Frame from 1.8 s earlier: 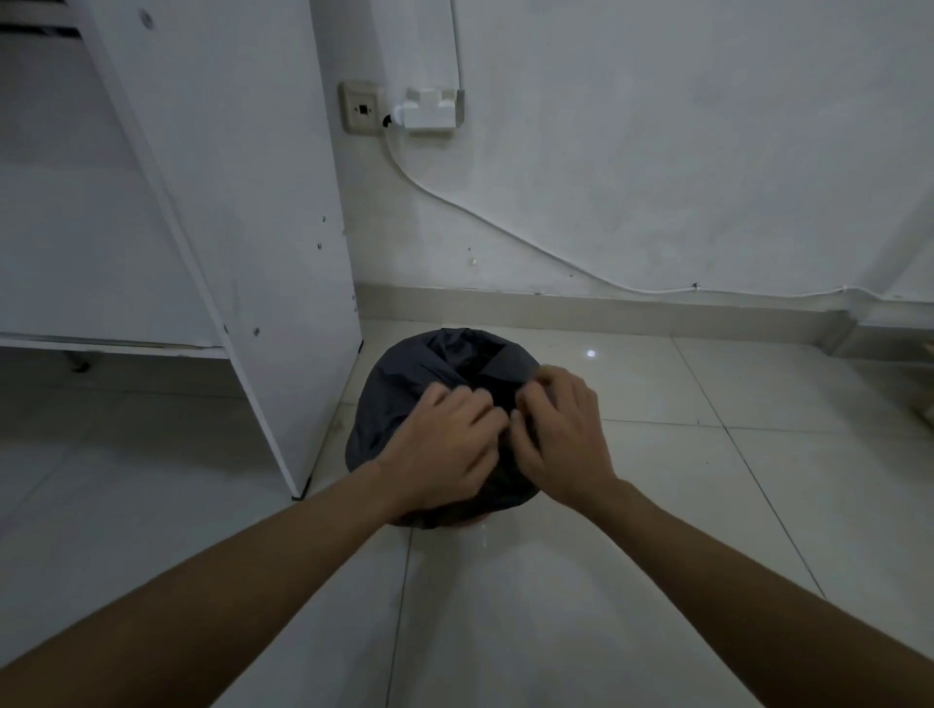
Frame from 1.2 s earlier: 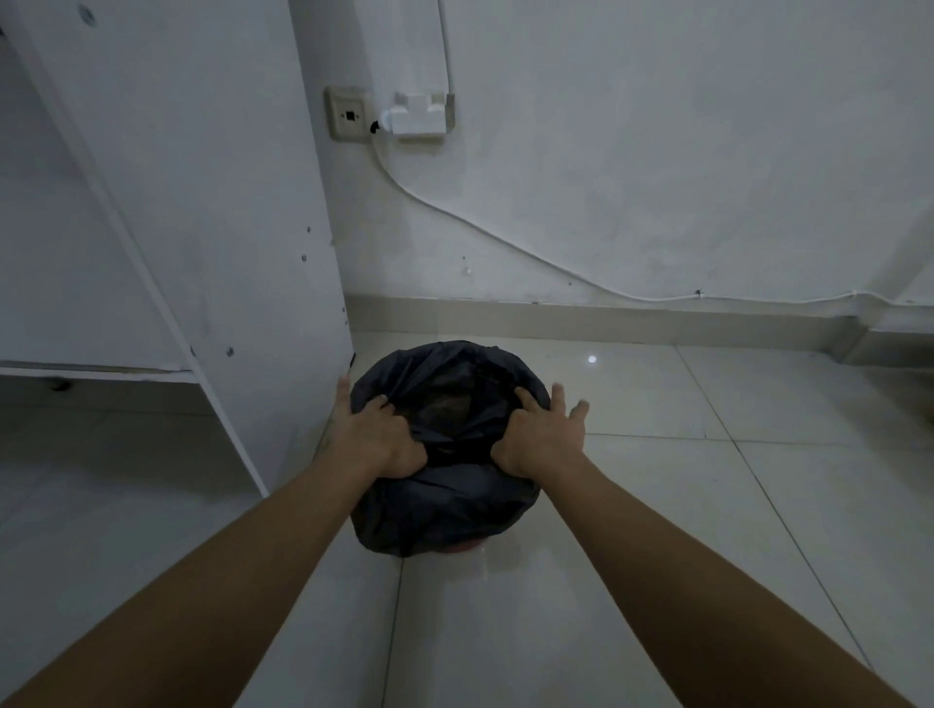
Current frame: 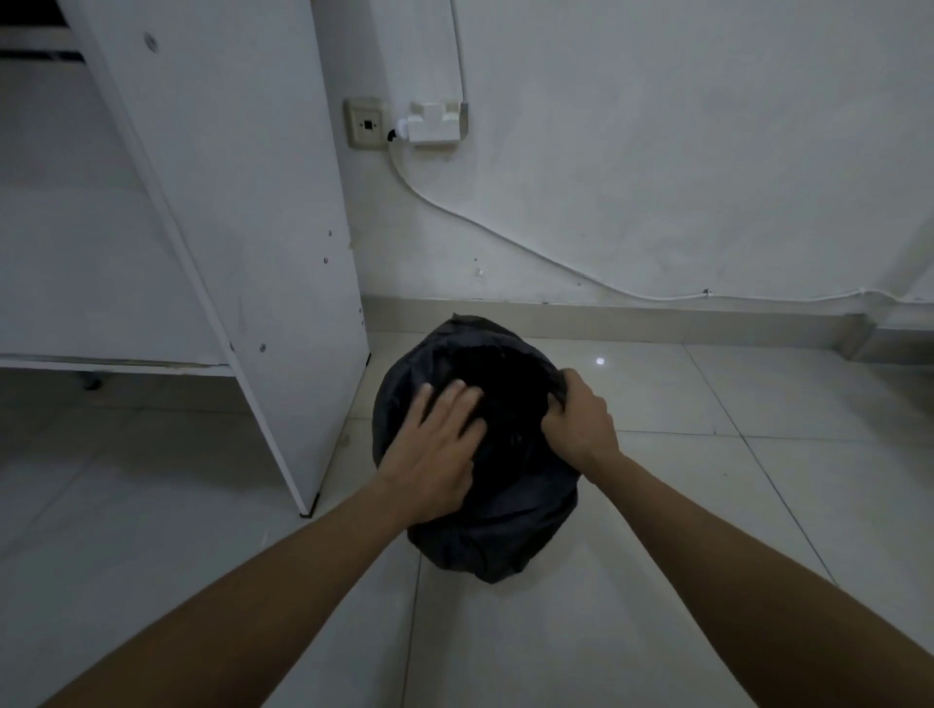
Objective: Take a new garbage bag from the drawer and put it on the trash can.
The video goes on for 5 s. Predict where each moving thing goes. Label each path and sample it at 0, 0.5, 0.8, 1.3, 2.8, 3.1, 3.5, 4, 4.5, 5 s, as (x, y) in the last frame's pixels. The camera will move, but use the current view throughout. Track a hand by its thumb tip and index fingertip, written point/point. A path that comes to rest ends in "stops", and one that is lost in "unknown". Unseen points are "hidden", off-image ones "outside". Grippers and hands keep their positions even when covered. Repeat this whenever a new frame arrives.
black garbage bag: (482, 442) (510, 477) (515, 476) (468, 457) (497, 499) (493, 500) (517, 482) (489, 460) (510, 499) (504, 488)
left hand: (469, 464)/(474, 423) (487, 535)/(492, 497) (468, 571)/(503, 523) (556, 506)/(542, 498) (470, 493)/(461, 478) (422, 449)/(446, 371) (433, 454)/(447, 368) (427, 456)/(411, 372) (483, 505)/(501, 479) (535, 570)/(549, 550)
right hand: (553, 399)/(550, 395) (552, 395)/(541, 375) (542, 383)/(537, 356) (549, 450)/(543, 400) (547, 420)/(516, 362) (535, 419)/(518, 361) (538, 469)/(544, 477) (546, 457)/(540, 425) (563, 436)/(528, 373) (559, 432)/(534, 369)

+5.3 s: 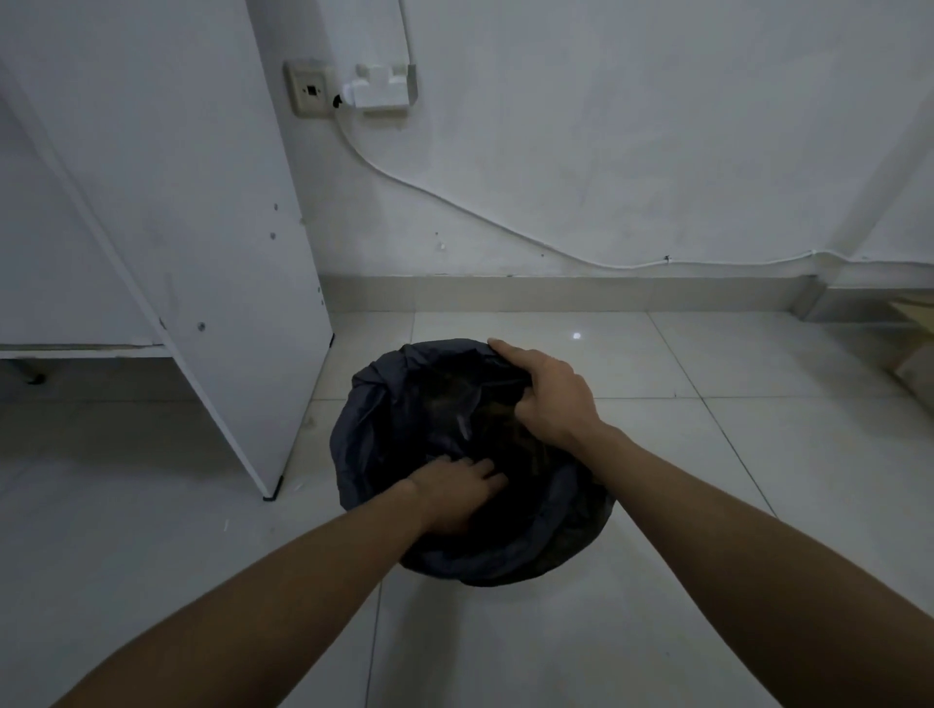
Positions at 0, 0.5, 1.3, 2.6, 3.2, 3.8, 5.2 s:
black garbage bag: (470, 458) (477, 475) (477, 472) (541, 444) (494, 419) (472, 442) (457, 394)
red mesh trash can: hidden hidden hidden hidden hidden (477, 541) (462, 412)
left hand: (471, 510)/(500, 474) (450, 497)/(474, 449) (434, 414)/(448, 368) (439, 445)/(448, 387) (426, 421)/(409, 375) (425, 380)/(386, 349) (377, 420)/(388, 406)
right hand: (525, 400)/(493, 337) (519, 398)/(480, 343) (514, 393)/(486, 340) (445, 431)/(446, 428) (524, 438)/(521, 408) (533, 330)/(560, 329) (541, 390)/(536, 384)

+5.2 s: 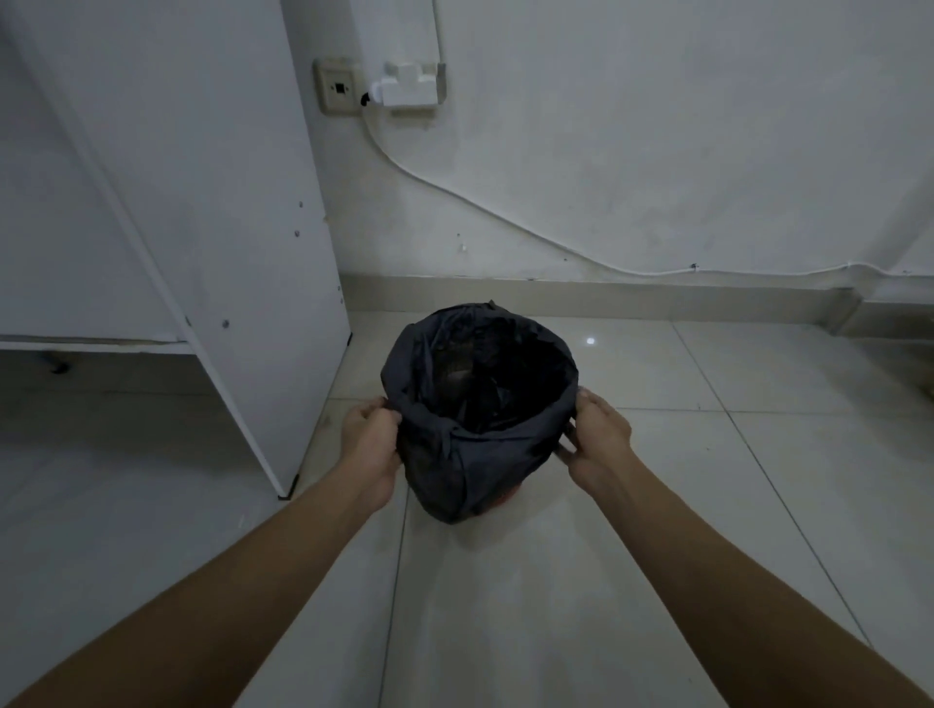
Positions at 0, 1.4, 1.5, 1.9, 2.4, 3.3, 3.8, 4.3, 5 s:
black garbage bag: (479, 401) (485, 360) (484, 362) (486, 356) (485, 357) (491, 354) stops
left hand: (397, 425)/(408, 410) (468, 416)/(460, 416) (476, 420)/(471, 420) (492, 409)/(500, 410) (484, 403)/(509, 408) (510, 402)/(514, 406) (514, 427)/(516, 417) (515, 427)/(508, 419) (509, 427)/(508, 419)
right hand: (566, 400)/(561, 394) (502, 408)/(523, 396) (513, 418)/(519, 408) (507, 415)/(495, 421) (492, 434)/(491, 419) (517, 458)/(518, 415) (520, 439)/(532, 433) (510, 465)/(507, 459) (508, 444)/(509, 434)

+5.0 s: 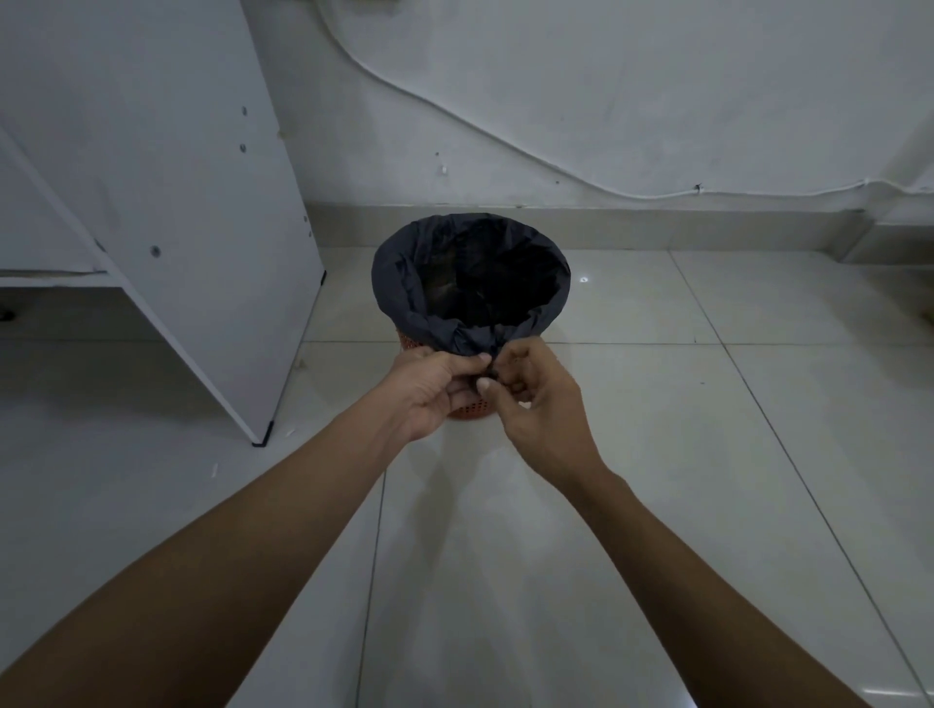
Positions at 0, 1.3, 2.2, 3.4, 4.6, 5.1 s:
left hand: (492, 363)/(491, 355) (484, 367)/(484, 362) (490, 355)/(475, 354) (480, 333)/(476, 348) (462, 302)/(456, 333) (410, 305)/(404, 316)
right hand: (489, 381)/(490, 370) (496, 382)/(494, 364) (487, 357)/(486, 363) (479, 320)/(461, 326) (478, 326)/(480, 329) (509, 318)/(511, 326)

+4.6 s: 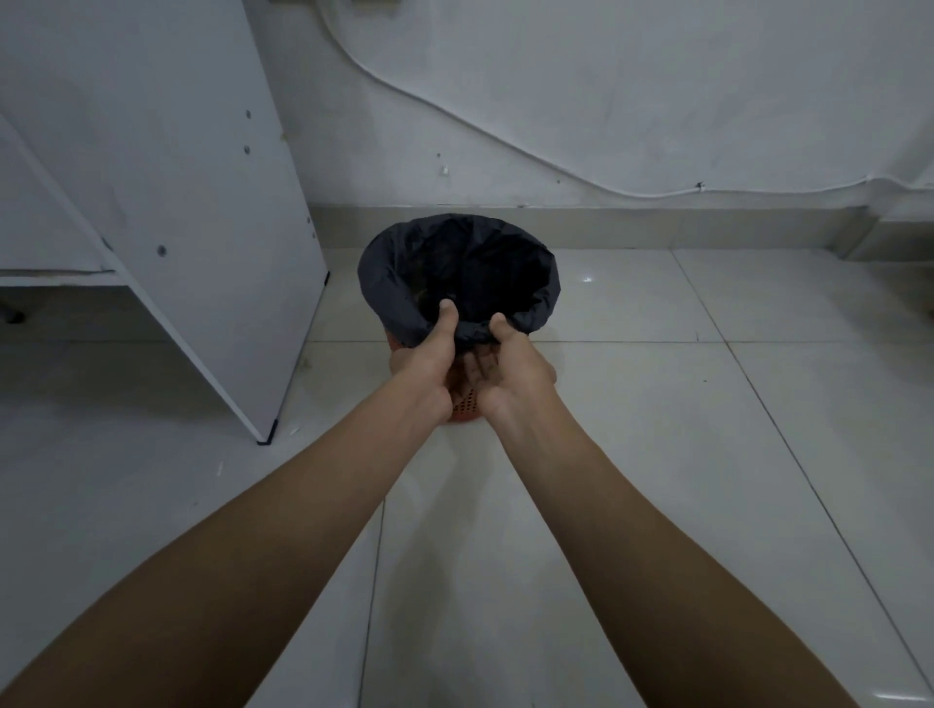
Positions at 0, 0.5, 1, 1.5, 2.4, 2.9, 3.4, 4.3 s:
black garbage bag: (460, 277) (463, 279) (471, 279) (473, 282) (450, 290) (469, 288) (471, 288) (476, 292)
red mesh trash can: (463, 372) (464, 373) (471, 374) (479, 374) (471, 384) (482, 381) (471, 384) (480, 388)
left hand: (463, 299)/(457, 330) (412, 303)/(405, 314) (453, 326)/(444, 330) (492, 332)/(487, 340) (399, 345)/(383, 350) (393, 322)/(419, 346) (388, 322)/(414, 328) (403, 315)/(409, 325)
right hand: (478, 322)/(481, 326) (509, 315)/(512, 323) (516, 316)/(515, 321) (517, 319)/(522, 325) (538, 305)/(537, 318) (538, 315)/(533, 316) (541, 319)/(542, 317) (542, 314)/(554, 312)

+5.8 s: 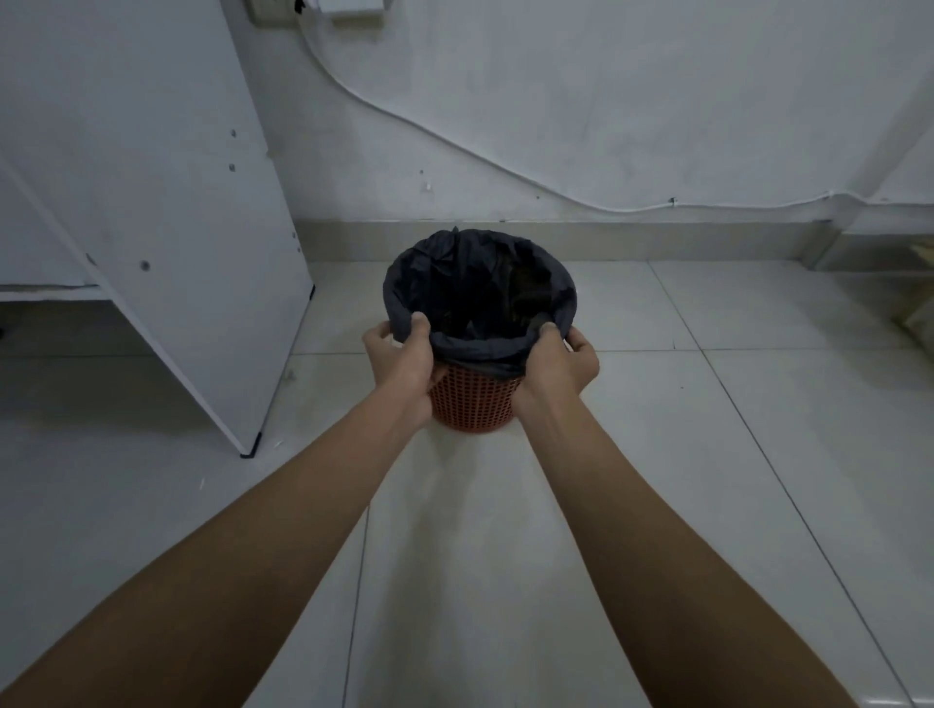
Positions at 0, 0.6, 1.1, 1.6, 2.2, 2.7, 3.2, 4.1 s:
left hand: (419, 313)/(405, 329) (419, 326)/(409, 340) (426, 324)/(417, 339) (436, 329)/(455, 336) (467, 380)/(456, 357) (459, 373)/(460, 361) (469, 368)/(477, 357) (405, 306)/(412, 304)
right hand: (540, 327)/(549, 326) (545, 348)/(547, 340) (520, 348)/(521, 331) (515, 332)/(520, 329) (513, 330)/(522, 330) (510, 329)/(509, 337) (510, 329)/(524, 331) (553, 328)/(555, 319)

